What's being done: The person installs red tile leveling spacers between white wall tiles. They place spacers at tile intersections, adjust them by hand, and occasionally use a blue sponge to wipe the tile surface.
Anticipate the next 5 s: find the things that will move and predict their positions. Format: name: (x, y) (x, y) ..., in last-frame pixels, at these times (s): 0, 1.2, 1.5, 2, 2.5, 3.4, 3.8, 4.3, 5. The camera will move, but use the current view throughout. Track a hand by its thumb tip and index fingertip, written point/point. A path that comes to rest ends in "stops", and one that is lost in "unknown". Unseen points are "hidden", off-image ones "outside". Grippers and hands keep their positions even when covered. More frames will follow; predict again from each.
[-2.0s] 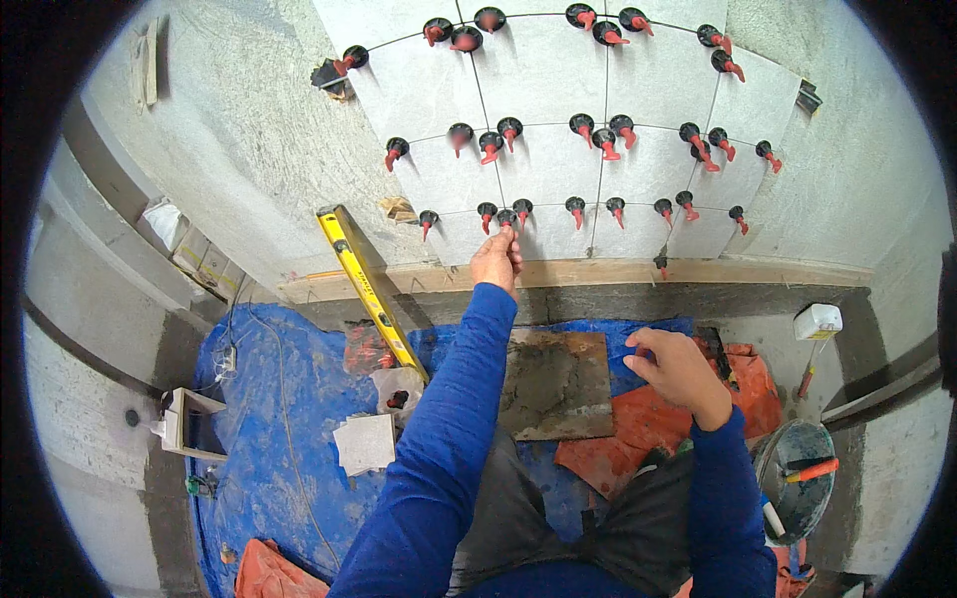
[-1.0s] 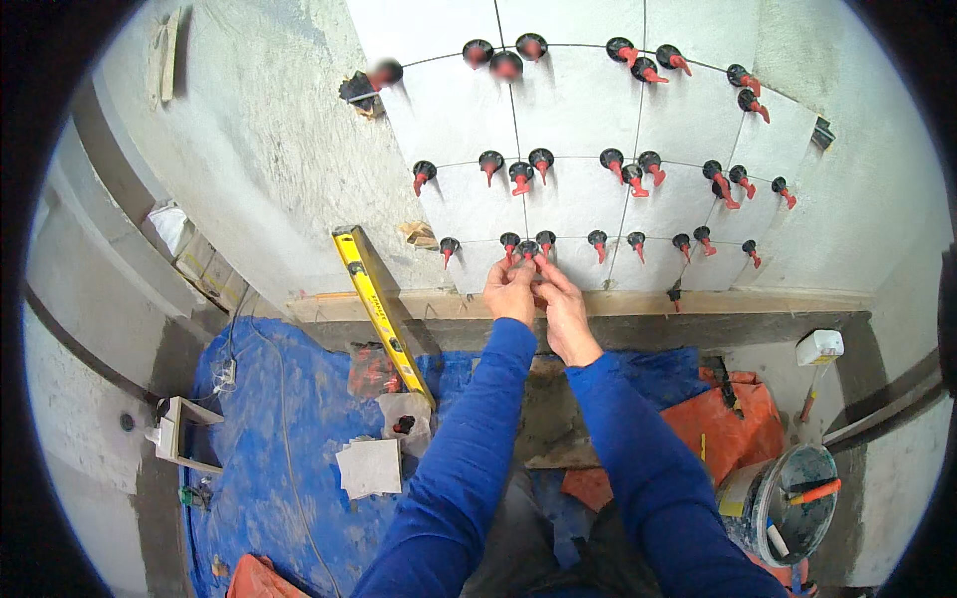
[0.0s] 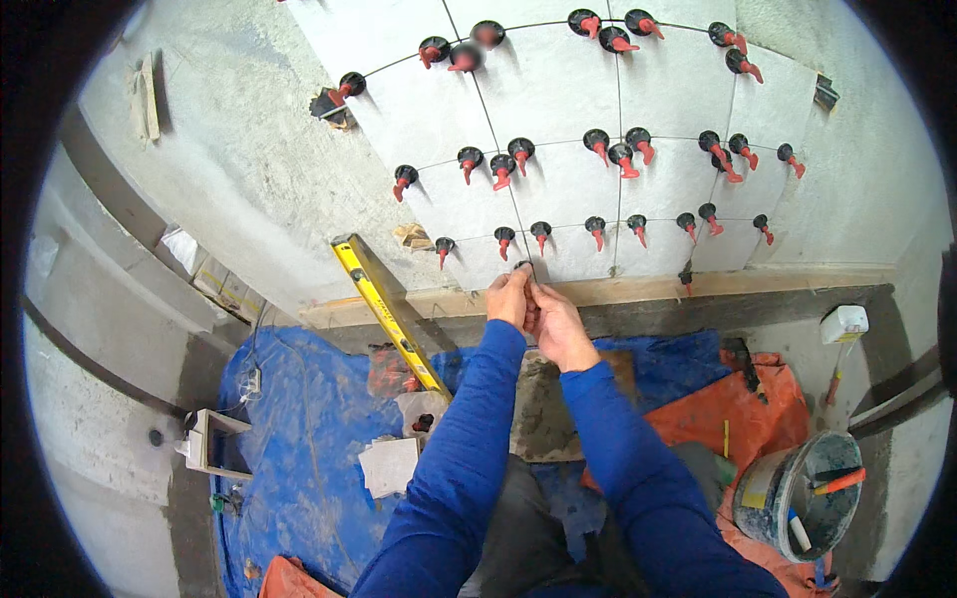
black and red tile leveling spacer: (523, 269) (633, 313) (653, 328) hidden hidden hidden (596, 365) (566, 372) (553, 372)
left hand: (525, 265)/(529, 278) (626, 329)/(631, 295) (649, 344)/(653, 313) (530, 352)/(531, 337) (548, 377)/(545, 363) (664, 355)/(682, 361) (596, 343)/(599, 348) (569, 347)/(577, 350) (553, 345)/(561, 348)
right hand: (535, 282)/(525, 285) (653, 327)/(646, 320) (663, 327)/(652, 316) (809, 453)/(813, 451) (770, 467)/(775, 467) (727, 381)/(732, 366) (713, 237)/(718, 252) (700, 226)/(700, 237) (700, 217)/(694, 236)

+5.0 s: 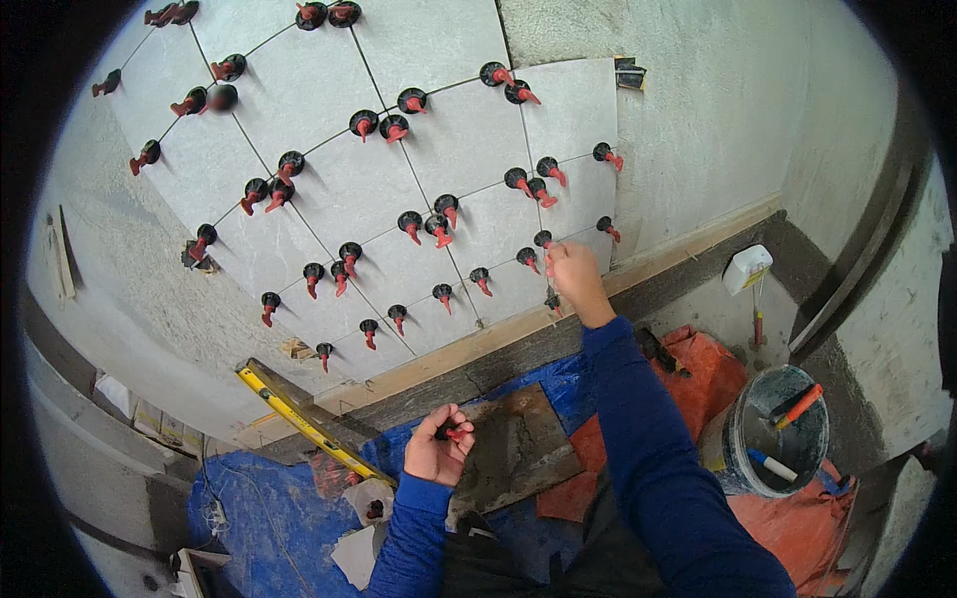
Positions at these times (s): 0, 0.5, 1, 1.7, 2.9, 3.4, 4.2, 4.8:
black and red tile leveling spacer: (450, 432) (452, 429) (456, 427) (456, 425) hidden (473, 411) (444, 422) (440, 425)
black and red tile leveling spacer: (544, 241) (544, 238) (545, 242) (543, 243) (469, 381) (457, 404) (427, 420) (423, 424)
left hand: (441, 409)/(450, 409) (445, 408)/(454, 409) (449, 406)/(459, 407) (451, 405)/(460, 405) (439, 377)/(449, 386) (433, 380)/(465, 386) (410, 392)/(429, 413) (407, 397)/(427, 413)
right hand: (546, 243)/(548, 262) (538, 237)/(546, 254) (540, 247)/(553, 235) (549, 243)/(550, 256) (498, 369)/(498, 366) (484, 350)/(486, 337) (543, 197)/(541, 213) (546, 186)/(532, 207)

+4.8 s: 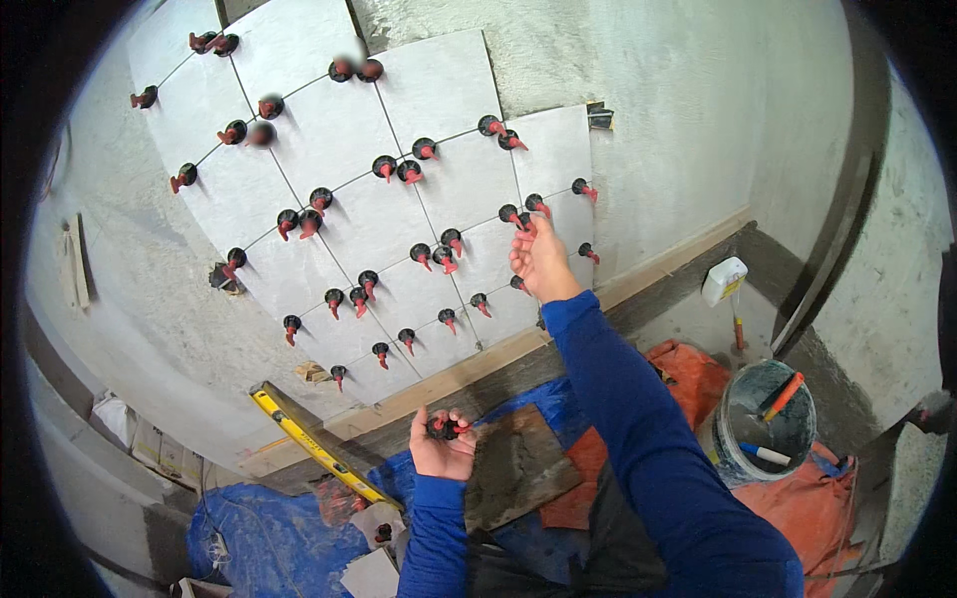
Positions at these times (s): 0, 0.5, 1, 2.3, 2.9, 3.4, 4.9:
black and red tile leveling spacer: (450, 431) (438, 429) (440, 430) (451, 426) (449, 425) (470, 423) (419, 545)
black and red tile leveling spacer: (437, 426) (425, 426) (427, 428) (438, 423) (435, 423) (458, 419) (412, 547)
black and red tile leveling spacer: (526, 221) (527, 217) (526, 217) (527, 218) (533, 214) (506, 319) (409, 542)
left hand: (418, 407)/(437, 420) (407, 405)/(425, 424) (407, 408)/(426, 426) (419, 402)/(437, 420) (419, 402)/(435, 420) (435, 394)/(458, 411) (397, 537)/(403, 533)
right hand: (532, 215)/(521, 234) (531, 207)/(527, 216) (524, 205)/(524, 211) (535, 228)/(539, 230) (543, 222)/(549, 228) (531, 311)/(526, 317) (486, 411)/(480, 404)

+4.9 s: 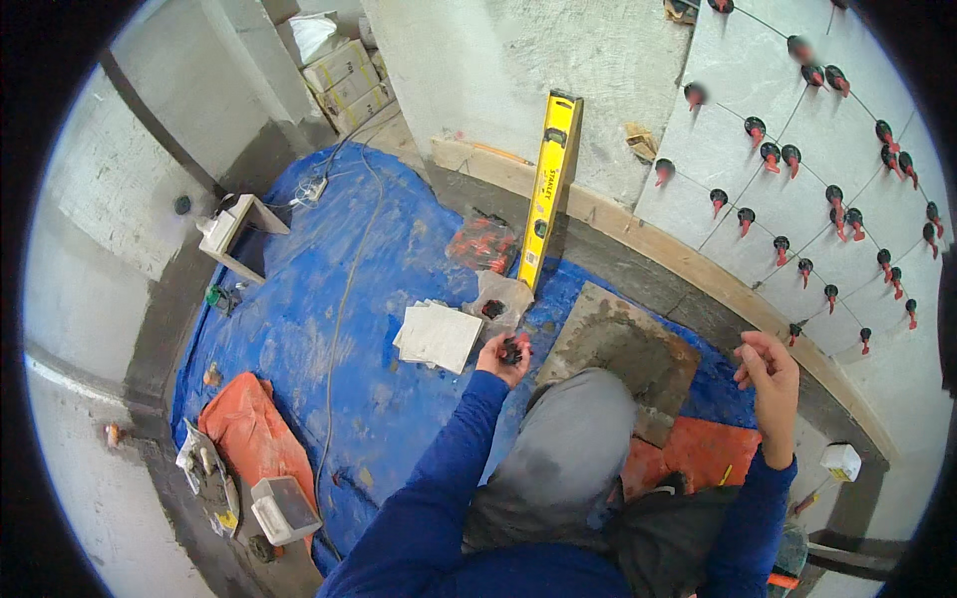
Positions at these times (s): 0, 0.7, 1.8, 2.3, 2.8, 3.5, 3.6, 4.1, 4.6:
left hand: (504, 330)/(513, 332) (513, 324)/(503, 315) (715, 271)/(718, 276) (696, 296)/(695, 302) (691, 284)/(692, 291) stops
right hand: (747, 350)/(744, 338) (755, 375)/(754, 366) (833, 242)/(819, 251) (823, 221)/(814, 228) (823, 221)/(813, 227) (825, 206)/(822, 217) (823, 206)/(821, 218) (834, 222)/(813, 225) (838, 236)/(825, 223)

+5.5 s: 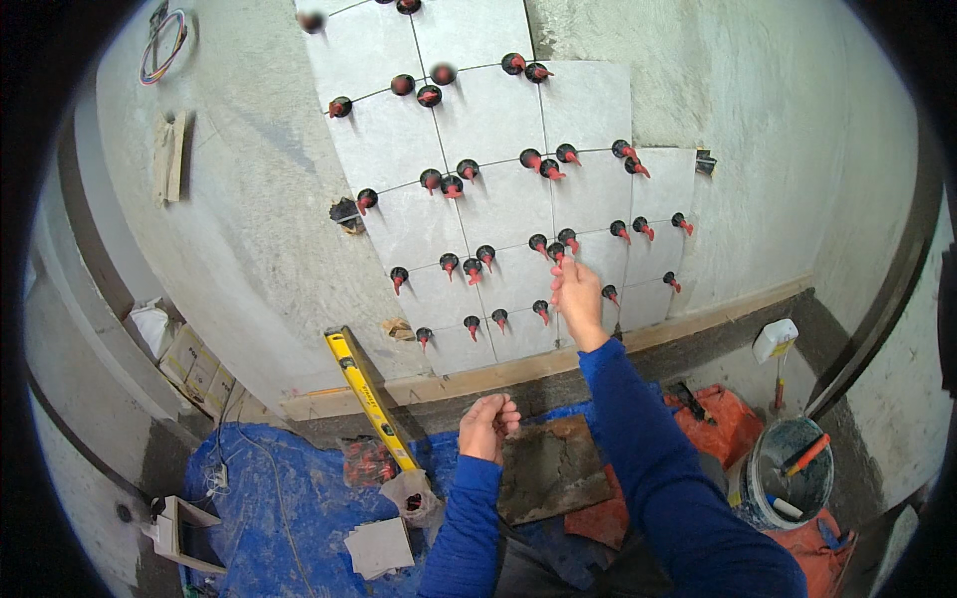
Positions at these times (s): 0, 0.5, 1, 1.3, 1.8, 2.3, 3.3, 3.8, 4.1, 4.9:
black and red tile leveling spacer: (556, 253) (557, 254) (559, 253) (564, 278) (500, 415) (493, 420) (479, 409) (473, 408) stops
left hand: (495, 396)/(504, 399) (506, 394)/(514, 396) (499, 396)/(507, 399) (493, 395)/(505, 398) (490, 394)/(497, 391) (482, 402)/(488, 397) (469, 388)/(475, 385) (465, 389)/(471, 386) stops
right hand: (563, 260)/(552, 271) (564, 261)/(569, 266) (564, 258)/(569, 266) (570, 286)/(570, 298) (550, 300)/(565, 255) (584, 338)/(586, 322) (487, 270)/(475, 286) (492, 267)/(469, 271) (491, 264)/(471, 269) (480, 259)/(480, 271)

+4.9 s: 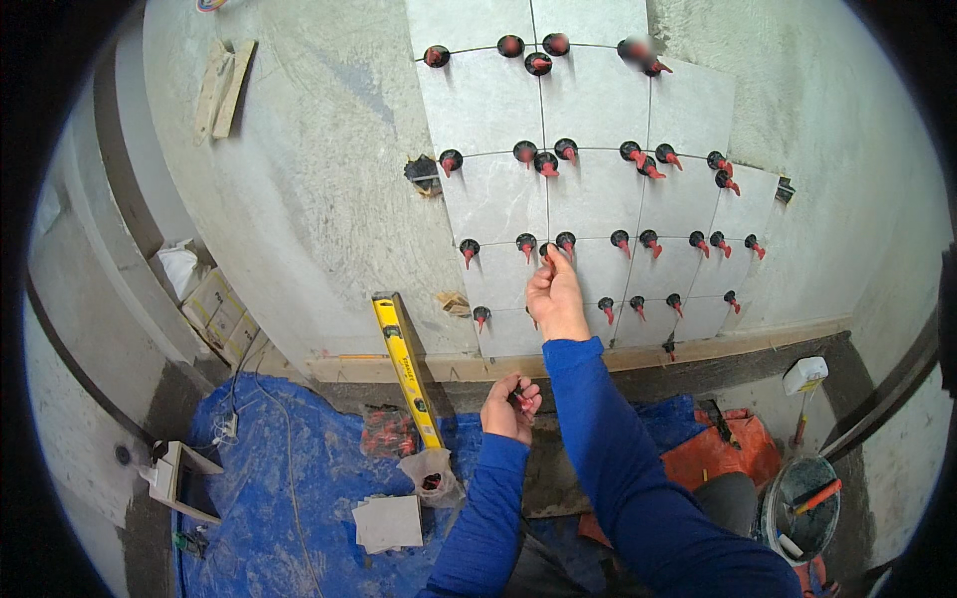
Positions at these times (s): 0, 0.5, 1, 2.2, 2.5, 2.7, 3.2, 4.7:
black and red tile leveling spacer: (517, 398) (520, 395) (518, 396) (572, 409) (587, 417) (586, 416) (629, 412) hidden
black and red tile leveling spacer: (547, 253) (549, 253) (551, 264) (611, 400) (623, 399) (616, 407) (643, 411) hidden
left hand: (510, 379)/(517, 374) (512, 377)/(519, 373) (511, 378)/(518, 375) (546, 386)/(575, 388) (577, 395)/(593, 392) (573, 392)/(592, 391) (632, 406)/(641, 392) (554, 388)/(569, 396)
right hand: (552, 244)/(550, 256) (548, 250)/(542, 266) (563, 274)/(562, 285) (631, 415)/(634, 416) (639, 412)/(641, 414) (635, 421)/(635, 420) (636, 422)/(640, 405) (793, 489)/(794, 489)

